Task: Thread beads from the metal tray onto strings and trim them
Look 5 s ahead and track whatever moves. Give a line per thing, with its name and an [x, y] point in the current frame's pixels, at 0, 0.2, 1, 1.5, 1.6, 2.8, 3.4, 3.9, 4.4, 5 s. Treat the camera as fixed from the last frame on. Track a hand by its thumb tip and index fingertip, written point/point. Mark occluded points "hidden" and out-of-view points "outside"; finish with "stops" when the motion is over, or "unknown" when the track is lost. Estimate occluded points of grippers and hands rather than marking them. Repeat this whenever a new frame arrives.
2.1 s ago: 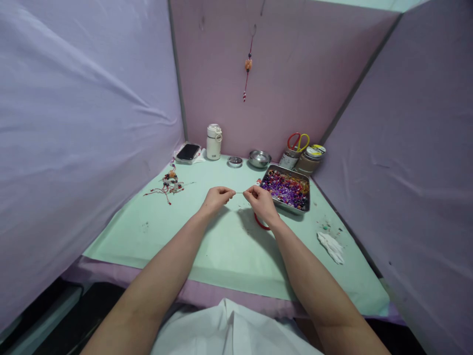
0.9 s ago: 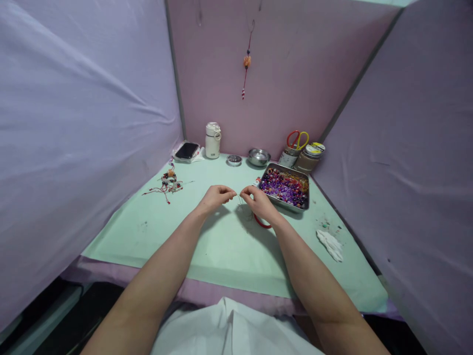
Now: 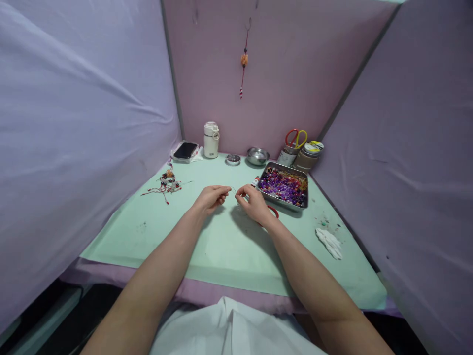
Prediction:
left hand: [233, 188]/[230, 191] [231, 188]/[228, 191] [237, 191]/[238, 194] [238, 193]/[241, 193] [239, 194]/[241, 194] [239, 193]/[238, 195] [234, 185]/[233, 186] [236, 187]/[234, 188] [233, 185]/[230, 187] [236, 192]/[235, 194]
right hand: [238, 196]/[237, 198] [239, 195]/[237, 198] [239, 192]/[240, 196] [240, 193]/[242, 198] [240, 195]/[242, 200] [240, 191]/[240, 193] [249, 197]/[246, 198] [233, 196]/[234, 199] [245, 194]/[241, 184] [229, 203]/[224, 204]

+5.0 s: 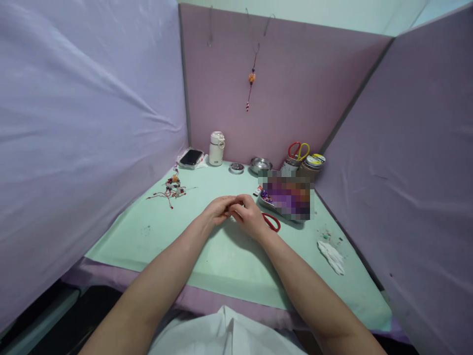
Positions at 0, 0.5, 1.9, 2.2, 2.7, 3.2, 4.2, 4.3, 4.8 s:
right hand: [233, 210]/[228, 211] [217, 229]/[212, 233] [237, 203]/[241, 206] [237, 200]/[239, 203] stops

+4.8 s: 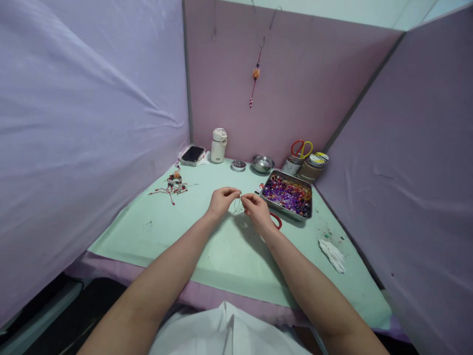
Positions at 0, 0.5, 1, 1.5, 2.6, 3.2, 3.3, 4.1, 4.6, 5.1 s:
thin green string: [239, 203] [241, 204] [245, 205] [249, 207] [242, 202] [245, 198] [243, 198] [236, 200] [241, 201] [240, 202]
left hand: [241, 192]/[240, 193] [244, 196]/[246, 198] [246, 201]/[247, 202] [251, 204]/[250, 207] [245, 194]/[245, 195] [245, 196]/[246, 196] [245, 195]/[246, 195] [237, 189]/[237, 188] [243, 196]/[242, 196] [242, 195]/[242, 195]
right hand: [241, 197]/[242, 199] [243, 196]/[242, 192] [249, 191]/[250, 193] [267, 182]/[268, 184] [247, 194]/[246, 192] [246, 195]/[247, 198] [245, 196]/[246, 200] [245, 198]/[245, 202] [245, 196]/[242, 191] [245, 196]/[246, 200]

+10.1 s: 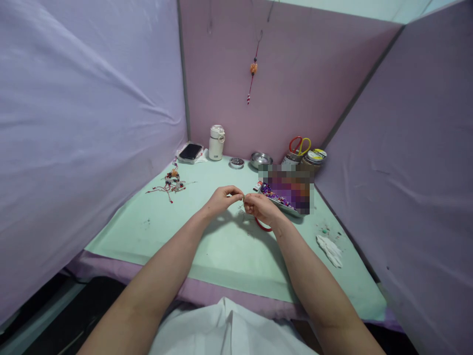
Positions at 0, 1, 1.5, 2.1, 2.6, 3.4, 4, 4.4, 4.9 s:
thin green string: [243, 201] [243, 199] [239, 201] [234, 204] [228, 204] [232, 199] [233, 202] stops
left hand: [244, 195]/[244, 197] [243, 196]/[244, 197] [241, 190]/[241, 192] stops
right hand: [244, 199]/[247, 203] [244, 194]/[244, 195] [249, 197]/[245, 195] [240, 203]/[230, 200] [230, 208]/[226, 209] [232, 202]/[232, 207] [237, 197]/[236, 205] [238, 196]/[237, 204] [240, 195]/[241, 202]

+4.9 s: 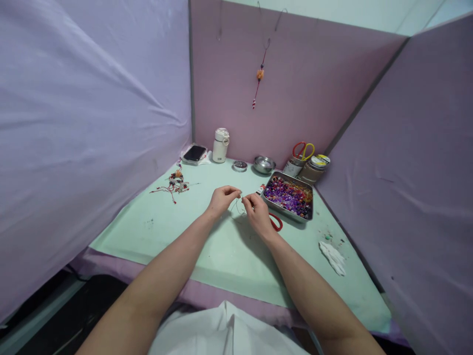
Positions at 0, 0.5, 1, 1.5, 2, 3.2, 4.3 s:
thin green string: [239, 203] [243, 204] [244, 203] [246, 203] [251, 203] [242, 206] [241, 198]
left hand: [242, 191]/[241, 193] [244, 195]/[244, 196] [245, 197]/[247, 198] [247, 199]/[248, 201] [250, 206]/[250, 207] [247, 195]/[248, 196] [242, 192]/[243, 191]
right hand: [244, 198]/[244, 205] [245, 195]/[245, 203] [247, 195]/[243, 194] [250, 194]/[251, 194] [272, 182]/[275, 184] [253, 190]/[250, 192] [249, 195]/[250, 196]

